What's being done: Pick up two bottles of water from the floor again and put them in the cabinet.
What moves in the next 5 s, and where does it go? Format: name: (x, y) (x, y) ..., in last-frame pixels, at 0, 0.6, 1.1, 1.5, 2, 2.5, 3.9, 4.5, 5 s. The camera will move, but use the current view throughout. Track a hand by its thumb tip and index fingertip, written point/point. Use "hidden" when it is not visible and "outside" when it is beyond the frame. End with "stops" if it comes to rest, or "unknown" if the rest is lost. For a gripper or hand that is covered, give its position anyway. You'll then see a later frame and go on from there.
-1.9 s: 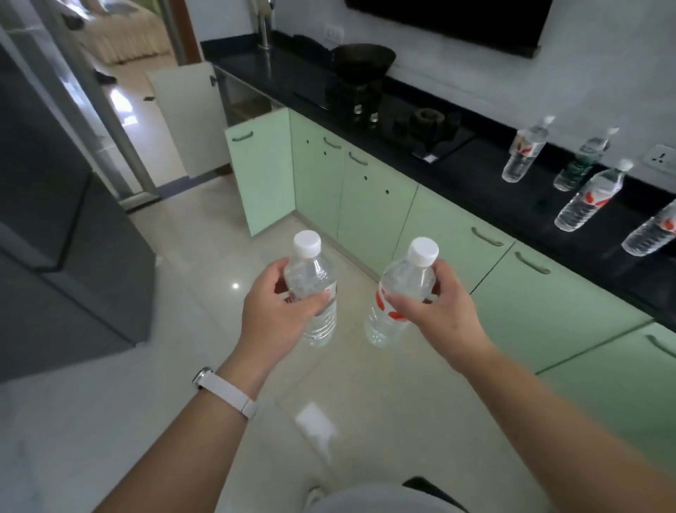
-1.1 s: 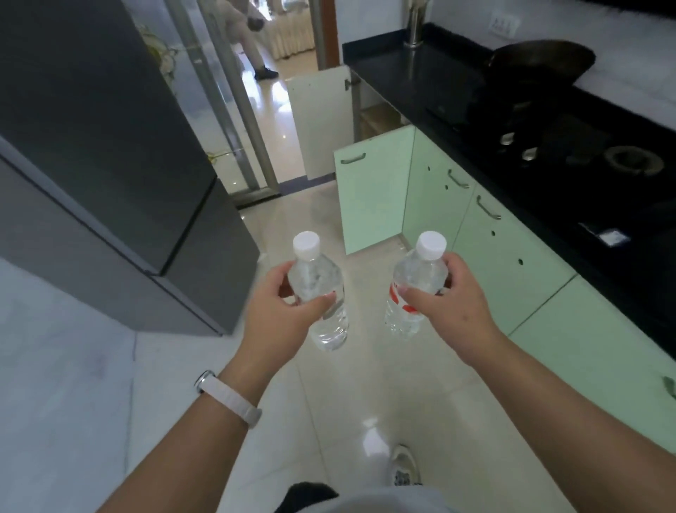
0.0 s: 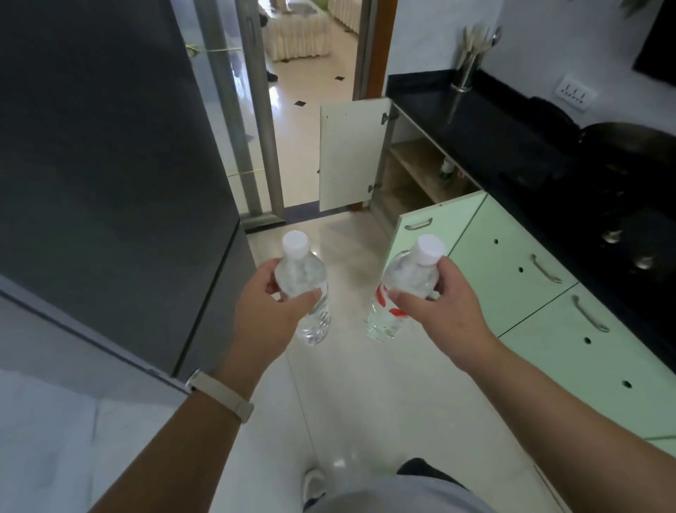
clear water bottle with red and white label: (303, 288) (303, 177) (347, 84) (337, 73) (347, 55) (380, 59) (396, 148) (397, 156) (405, 140)
clear water bottle with red and white label: (404, 289) (361, 193) (386, 113) (374, 97) (381, 77) (407, 91) (404, 172) (407, 171) (420, 150)
left hand: (319, 292)/(300, 265) (311, 215)/(300, 195) (342, 136)/(332, 115) (340, 122)/(336, 110) (353, 106)/(355, 95) (375, 109)/(378, 100) (393, 176)/(397, 167) (403, 172)/(405, 164) (417, 145)/(418, 139)
right hand: (391, 292)/(412, 260) (353, 205)/(373, 184) (374, 136)/(391, 122) (369, 122)/(384, 112) (380, 101)/(401, 99) (402, 114)/(419, 117) (400, 185)/(411, 188) (409, 179)/(421, 178) (424, 148)/(433, 146)

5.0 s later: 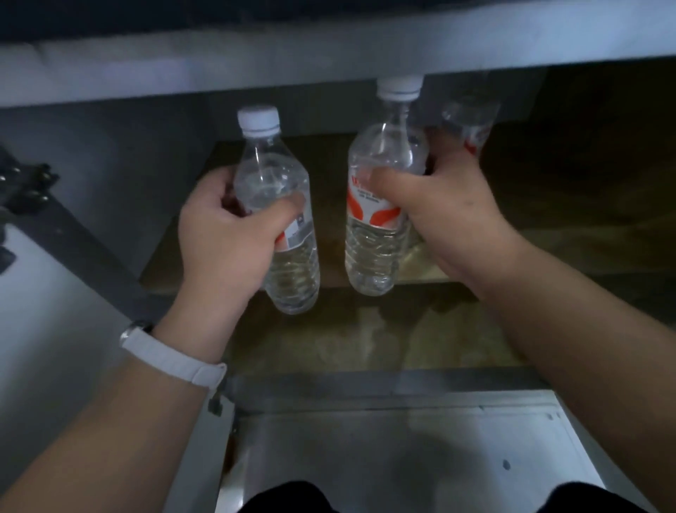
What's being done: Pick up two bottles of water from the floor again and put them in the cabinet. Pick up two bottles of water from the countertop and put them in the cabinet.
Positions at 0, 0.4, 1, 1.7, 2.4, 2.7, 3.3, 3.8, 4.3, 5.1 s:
clear water bottle with red and white label: (277, 214) (259, 195) (259, 191) (235, 170) (263, 156) (263, 156) hidden hidden hidden hidden
clear water bottle with red and white label: (381, 190) (353, 189) (340, 180) (302, 158) (313, 158) hidden hidden hidden hidden hidden
left hand: (297, 191)/(270, 172) (285, 183)/(245, 169) (296, 250)/(258, 218) (277, 220)/(232, 191) (323, 311)/(312, 268) (361, 364)/(339, 309) unknown
right hand: (359, 172)/(384, 132) (333, 185)/(360, 147) (333, 250)/(354, 206) (292, 215)/(313, 190) (388, 286)/(388, 248) (518, 303)/(490, 265) unknown

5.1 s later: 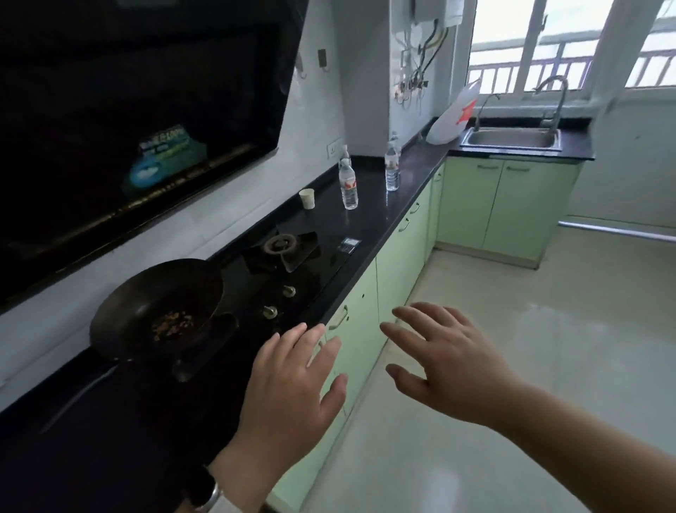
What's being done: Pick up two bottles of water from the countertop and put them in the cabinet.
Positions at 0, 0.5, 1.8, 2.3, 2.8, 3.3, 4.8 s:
left hand: (340, 375)/(332, 344) (478, 286)/(461, 264) (425, 171)/(423, 164) (431, 153)/(426, 150) (441, 139)/(434, 138) (424, 134)/(417, 132) (398, 159)/(386, 153)
right hand: (392, 367)/(390, 330) (516, 288)/(504, 262) (457, 168)/(459, 159) (458, 149)/(456, 144) (464, 133)/(459, 131) (447, 131)/(443, 129) (399, 143)/(390, 139)

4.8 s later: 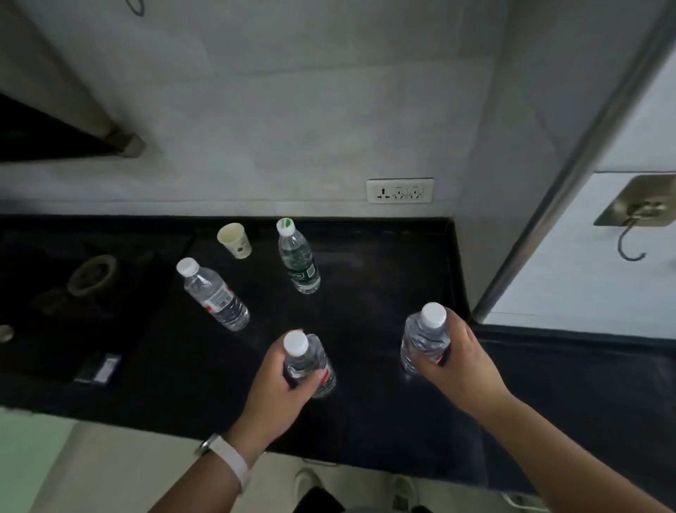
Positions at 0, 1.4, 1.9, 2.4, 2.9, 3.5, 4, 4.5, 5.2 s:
clear water bottle with red and white label: (308, 364) outside outside outside outside outside outside outside outside
clear water bottle with red and white label: (424, 340) (120, 446) outside outside outside outside outside outside outside
left hand: (321, 377)/(305, 337) outside outside outside outside outside outside outside outside
right hand: (411, 352)/(431, 309) (67, 509)/(73, 452) outside outside outside outside outside outside outside

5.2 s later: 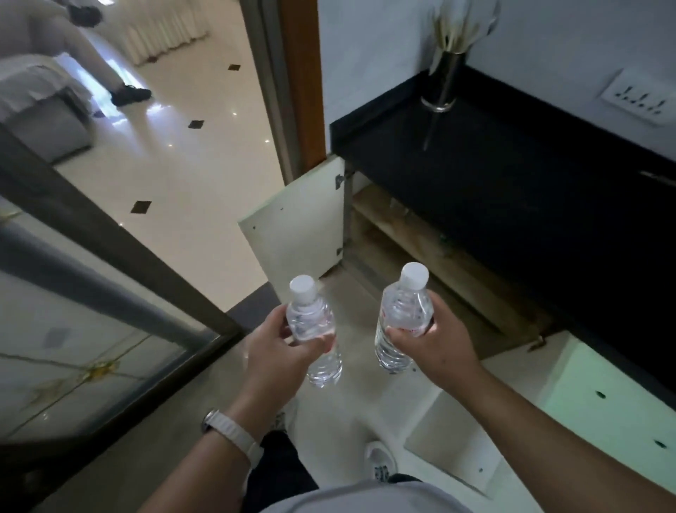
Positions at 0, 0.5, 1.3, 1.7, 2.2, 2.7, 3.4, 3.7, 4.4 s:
clear water bottle with red and white label: (314, 332) (281, 231) (382, 228) (398, 237) (403, 255) (407, 280) (410, 239) (413, 227) (419, 227)
clear water bottle with red and white label: (402, 319) (361, 252) (455, 268) (462, 264) (444, 268) (442, 297) (441, 262) (440, 249) (448, 245)
left hand: (334, 340)/(313, 311) (305, 260)/(300, 240) (385, 257)/(383, 236) (393, 267)/(398, 248) (397, 278)/(405, 264) (407, 289)/(413, 276) (419, 237)/(422, 223) (424, 225)/(427, 211) (418, 240)/(425, 217)
right hand: (388, 332)/(401, 304) (365, 278)/(394, 260) (436, 285)/(466, 284) (440, 284)/(468, 283) (426, 285)/(453, 284) (436, 300)/(457, 299) (439, 257)/(457, 253) (437, 243)/(457, 239) (432, 254)/(452, 252)

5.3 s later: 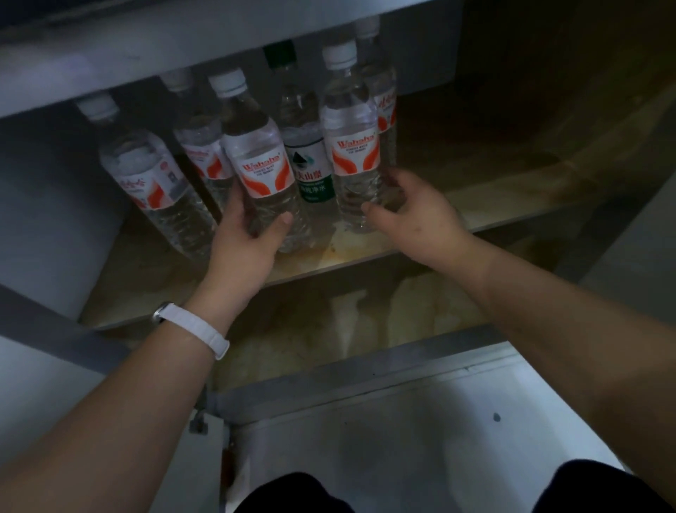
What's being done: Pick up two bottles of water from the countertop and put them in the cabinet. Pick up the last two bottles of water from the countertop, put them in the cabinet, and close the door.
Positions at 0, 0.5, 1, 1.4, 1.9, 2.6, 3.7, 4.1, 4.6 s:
left hand: (289, 213)/(253, 167) (307, 290)/(294, 251) unknown
right hand: (364, 200)/(377, 165) (408, 255)/(405, 215) unknown

